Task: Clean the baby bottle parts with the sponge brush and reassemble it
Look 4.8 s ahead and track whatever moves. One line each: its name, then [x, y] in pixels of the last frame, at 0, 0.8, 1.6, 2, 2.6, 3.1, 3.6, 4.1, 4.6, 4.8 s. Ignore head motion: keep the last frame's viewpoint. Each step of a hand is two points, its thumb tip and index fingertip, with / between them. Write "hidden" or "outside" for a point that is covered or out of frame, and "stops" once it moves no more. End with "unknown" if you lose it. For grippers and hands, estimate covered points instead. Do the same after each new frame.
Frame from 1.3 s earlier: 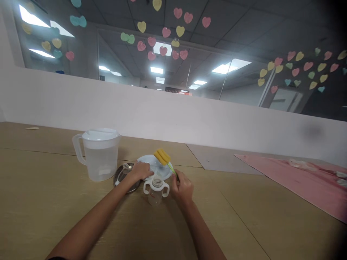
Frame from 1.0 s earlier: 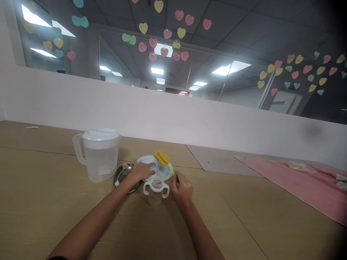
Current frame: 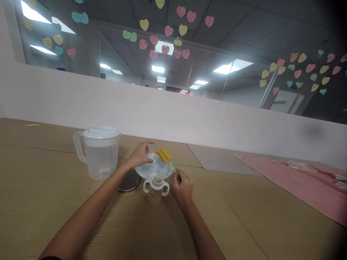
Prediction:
yellow sponge brush with green handle: [167, 159] [165, 162] [169, 158] [167, 159] [170, 158] [164, 162] [167, 160] [181, 156] [176, 157] [170, 160]
clear bottle cap: [151, 155] [157, 153] [126, 168] [128, 169] [128, 169] [128, 169] [128, 169] hidden hidden hidden
clear silicone nipple: hidden hidden hidden hidden hidden hidden [160, 163] [158, 161] [163, 150] [161, 150]
left hand: [151, 161]/[153, 144] [162, 148]/[163, 152] [123, 170]/[132, 159] [131, 170]/[138, 154] [160, 172]/[163, 172] [158, 168]/[157, 169] [160, 167]/[162, 162] [158, 157]/[159, 154] [159, 146]/[159, 144] [159, 146]/[159, 144]
right hand: [176, 172]/[174, 169] [174, 177]/[171, 167] [177, 175]/[174, 170] [176, 174]/[173, 169] [178, 174]/[174, 169] [165, 175]/[166, 176] [167, 171]/[164, 170] [179, 166]/[174, 164] [179, 169]/[177, 168] [176, 171]/[174, 167]

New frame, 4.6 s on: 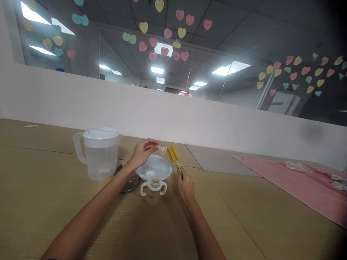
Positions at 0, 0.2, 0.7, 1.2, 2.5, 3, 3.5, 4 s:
yellow sponge brush with green handle: [175, 157] [169, 160] [176, 158] [185, 156] [170, 159] [170, 159] [167, 160] [177, 156]
white screw collar ring: [150, 174] [150, 174] [150, 174] [150, 174] [156, 158] [155, 149] [156, 153] [157, 154]
clear silicone nipple: [162, 150] [161, 150] [158, 149] hidden [128, 184] stops
right hand: [178, 170]/[176, 168] [175, 172]/[173, 168] [179, 170]/[176, 168] [185, 168]/[182, 169] [177, 170]/[175, 176] [176, 171]/[175, 173] [174, 172]/[174, 170] [179, 169]/[177, 170]

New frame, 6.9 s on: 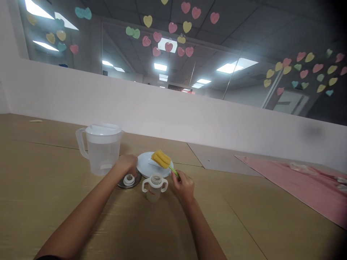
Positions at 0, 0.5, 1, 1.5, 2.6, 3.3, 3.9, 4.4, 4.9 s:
yellow sponge brush with green handle: [165, 162] [173, 158] [167, 155] [163, 160] [163, 162] [179, 168] [177, 165] stops
clear baby bottle with white handles: [155, 188] [155, 190] [147, 146] [145, 149] [142, 146] [161, 162] [163, 189] stops
right hand: [174, 172]/[175, 173] [179, 172]/[177, 170] [176, 172]/[174, 164] [173, 173]/[168, 166] [172, 173]/[169, 169] [184, 177]/[182, 178] [178, 174]/[176, 178] [170, 170]/[168, 171] [171, 169]/[169, 167]

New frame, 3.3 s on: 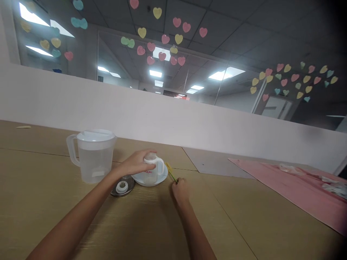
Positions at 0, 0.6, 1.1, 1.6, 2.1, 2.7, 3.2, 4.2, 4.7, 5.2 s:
clear baby bottle with white handles: [152, 168] [153, 195] stops
bottle straw with weighted ball: [114, 178] [114, 178] hidden hidden hidden [146, 157] [145, 157] [155, 164] [158, 171] [156, 167]
thin wire straw brush: hidden hidden hidden [156, 172] [159, 171] [148, 176] [148, 174] [158, 174] [161, 175] [165, 172]
left hand: [155, 165]/[156, 152] [157, 199]/[160, 186] [159, 179]/[158, 169] [125, 171]/[123, 173] [125, 165]/[123, 165] [142, 157]/[143, 161] [142, 157]/[144, 160] [155, 164]/[154, 170] [157, 168]/[156, 175] [157, 167]/[155, 173]
right hand: [177, 181]/[176, 183] [171, 179]/[170, 183] [164, 175]/[162, 176] [164, 174]/[163, 172] [167, 177]/[163, 171] [144, 202]/[141, 203] [146, 199]/[143, 198] [160, 195]/[156, 190] [167, 186]/[162, 180] [170, 176]/[166, 172]

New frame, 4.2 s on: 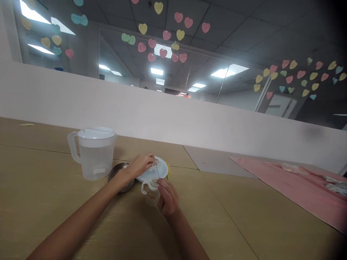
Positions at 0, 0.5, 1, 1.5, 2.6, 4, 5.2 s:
white screw collar ring: [122, 184] [122, 184] [122, 184] [122, 184] [122, 184] [122, 184] [169, 186]
bottle straw with weighted ball: [155, 162] [158, 169] [157, 165] [155, 161] [147, 165] [149, 190] [149, 190]
thin wire straw brush: [158, 172] [161, 173] [165, 170] [163, 171] [159, 171] hidden hidden
left hand: [155, 162]/[155, 168] [157, 166]/[157, 173] [158, 165]/[156, 171] [157, 163]/[157, 166] [149, 167]/[150, 168] [127, 173]/[128, 173] [167, 174]/[164, 176]
right hand: [160, 193]/[156, 187] [167, 184]/[162, 178] [170, 174]/[166, 169] [170, 177]/[167, 175] [169, 171]/[167, 173] [173, 171]/[169, 172] [161, 181]/[169, 174]

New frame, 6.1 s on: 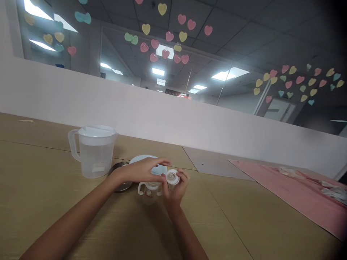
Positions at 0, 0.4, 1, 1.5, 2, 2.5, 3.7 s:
white screw collar ring: [172, 178] [156, 180] stops
clear silicone nipple: [172, 176] [156, 176] stops
left hand: [164, 181]/[171, 165] [150, 192]/[165, 173] [151, 191]/[156, 176] [149, 186]/[159, 175] [149, 188]/[157, 179] [151, 191]/[159, 179] [151, 193]/[160, 177]
right hand: [165, 176]/[175, 173] [151, 180]/[156, 173] [158, 181]/[157, 183] [151, 188]/[148, 185] [153, 188]/[151, 181] [160, 179]/[159, 173] [153, 179]/[153, 175]

